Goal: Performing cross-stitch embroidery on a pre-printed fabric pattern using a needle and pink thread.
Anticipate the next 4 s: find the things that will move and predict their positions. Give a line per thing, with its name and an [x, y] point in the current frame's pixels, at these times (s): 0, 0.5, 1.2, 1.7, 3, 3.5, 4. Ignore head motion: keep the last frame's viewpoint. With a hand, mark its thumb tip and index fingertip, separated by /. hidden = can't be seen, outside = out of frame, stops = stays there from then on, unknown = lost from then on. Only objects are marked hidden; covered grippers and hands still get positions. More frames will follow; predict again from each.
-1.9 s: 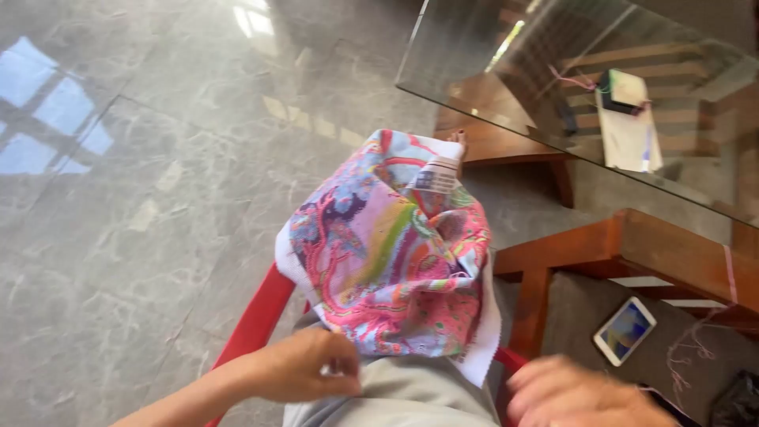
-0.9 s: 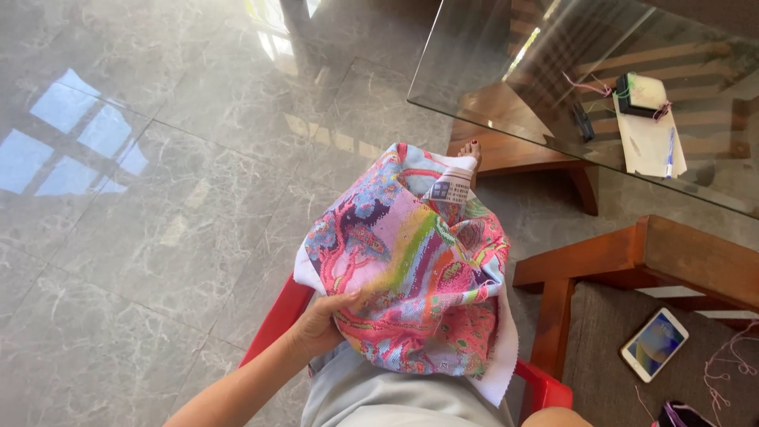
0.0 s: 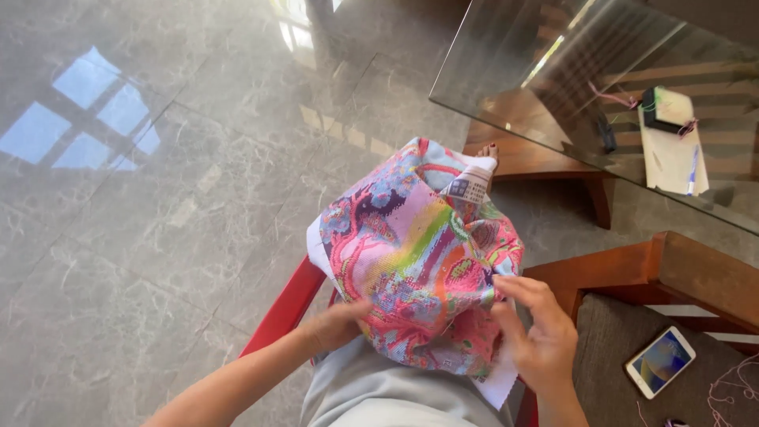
colorful cross-stitch fabric: [417, 261] [407, 246] [421, 247] [424, 254] [418, 241] [427, 246] [425, 247]
needle with pink thread: hidden [469, 234] [469, 234] [469, 234] [439, 244] hidden hidden
left hand: [372, 304]/[392, 290] [351, 228]/[366, 219] [390, 334]/[387, 257] [415, 267]/[420, 253] [433, 281]/[434, 261] [409, 259]/[414, 249] [421, 270]/[427, 261]
right hand: [497, 304]/[496, 284] [497, 257]/[505, 227] [527, 235]/[532, 244] [506, 229]/[506, 231] [433, 283]/[425, 270] unknown

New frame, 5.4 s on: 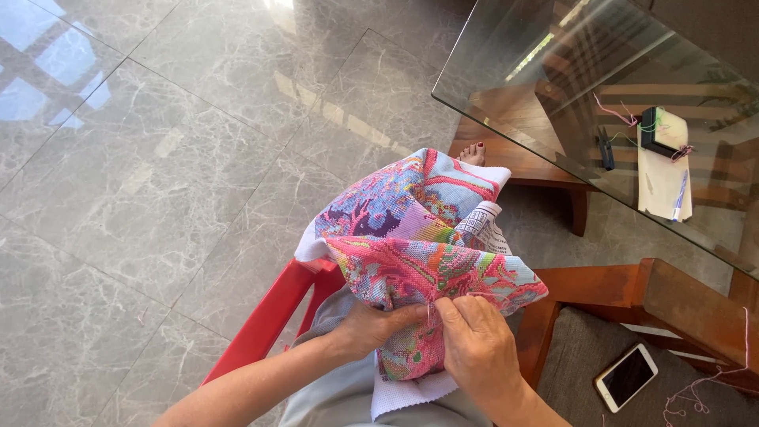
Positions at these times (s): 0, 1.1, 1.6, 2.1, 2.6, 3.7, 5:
needle with pink thread: [434, 305] [457, 326] [463, 335] [464, 336] [466, 343] [413, 271] [552, 226]
left hand: [429, 309]/[430, 288] [454, 317]/[457, 324] [459, 326]/[456, 329] [460, 330]/[464, 332] [459, 337]/[460, 334] [402, 272]/[406, 254] [408, 283]/[405, 264]
right hand: [449, 309]/[440, 301] [468, 336]/[464, 327] [466, 342]/[471, 337] [469, 344]/[476, 339] [471, 355]/[474, 350] [418, 272]/[415, 267] [671, 178]/[669, 177]

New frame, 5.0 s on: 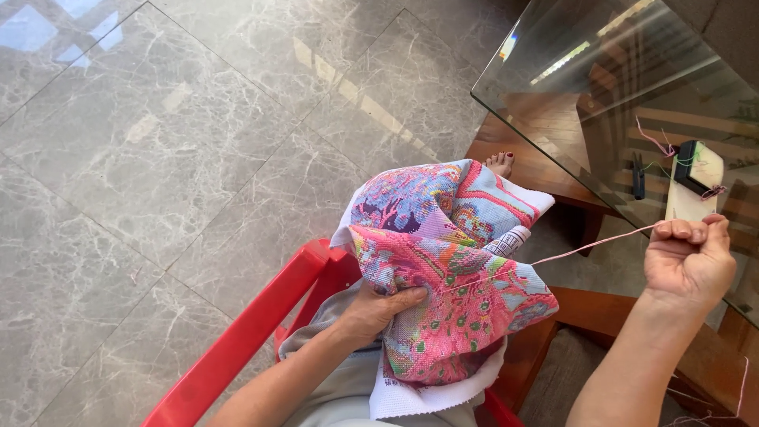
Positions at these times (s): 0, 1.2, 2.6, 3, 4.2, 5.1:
needle with pink thread: [575, 250] [466, 289] [473, 298] [481, 301] [509, 335] [451, 321]
left hand: [422, 292]/[419, 269] [433, 305]/[435, 289] [439, 313]/[448, 298] [451, 336]/[457, 311] [446, 331]/[448, 302] [442, 329]/[444, 305]
right hand: [712, 221]/[711, 220] [459, 314]/[450, 299] [465, 320]/[459, 307] [455, 333]/[457, 319] [516, 376]/[508, 368] [467, 328]/[455, 317]

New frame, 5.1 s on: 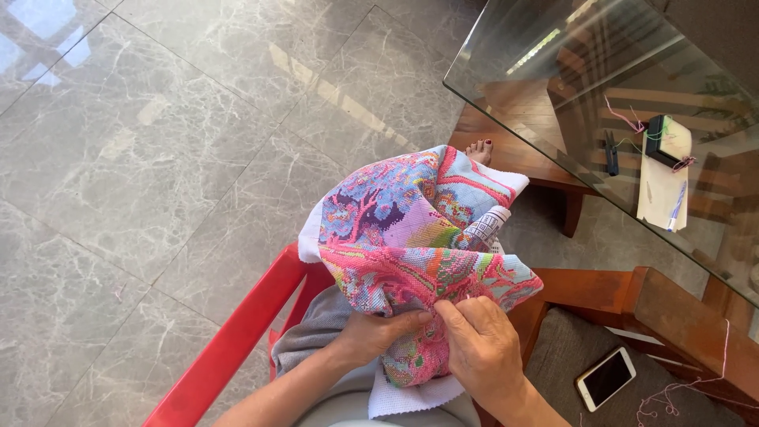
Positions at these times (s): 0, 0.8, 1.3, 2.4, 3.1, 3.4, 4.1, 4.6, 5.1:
needle with pink thread: [436, 305] [433, 304] [456, 303] [573, 317] [598, 292] [456, 296] [440, 295] [438, 299] [454, 299]
left hand: [429, 314]/[429, 290] [425, 304]/[434, 288] [439, 342]/[448, 304] [422, 303]/[423, 283] [416, 298]/[410, 274] [418, 315]/[420, 292] [416, 305]/[422, 289] stops
right hand: [452, 311]/[439, 300] [445, 309]/[442, 302] [441, 323]/[442, 311] [753, 339]/[731, 342] outside/[758, 333] [444, 321]/[433, 313] [441, 314]/[435, 300] [443, 315]/[434, 302] [447, 314]/[435, 304]

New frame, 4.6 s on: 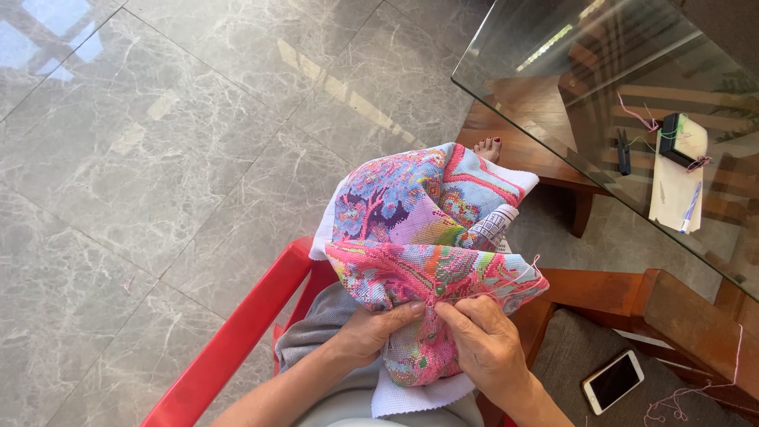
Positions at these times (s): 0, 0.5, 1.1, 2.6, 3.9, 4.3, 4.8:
needle with pink thread: [445, 299] [460, 299] [456, 299] [458, 298] [467, 301] [474, 300] hidden
left hand: [423, 308]/[429, 288] [427, 306]/[428, 284] [427, 305]/[423, 293] [428, 307]/[429, 293] [445, 331]/[453, 301] [456, 337]/[457, 311] [443, 320]/[442, 289]
right hand: [450, 316]/[440, 302] [453, 314]/[441, 304] [447, 312]/[449, 304] [459, 311]/[445, 302] [453, 326]/[461, 306] [451, 333]/[449, 325] unknown

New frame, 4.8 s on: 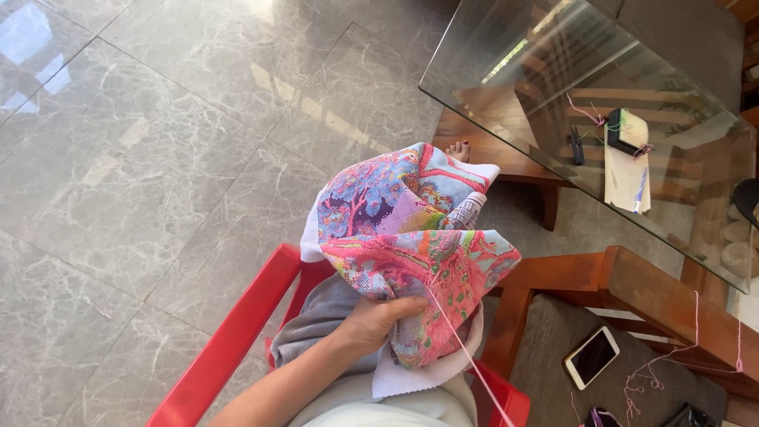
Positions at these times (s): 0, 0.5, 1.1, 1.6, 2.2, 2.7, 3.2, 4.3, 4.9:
needle with pink thread: hidden hidden [425, 298] [432, 302] [443, 302] [447, 311] [439, 316] [434, 306] [426, 291]
left hand: [427, 302]/[425, 276] [426, 303]/[426, 286] [412, 294]/[417, 280] [424, 304]/[428, 290] [433, 309]/[431, 295] [435, 313]/[436, 302] [433, 312]/[436, 312] [418, 308]/[424, 287] [418, 305]/[422, 283]

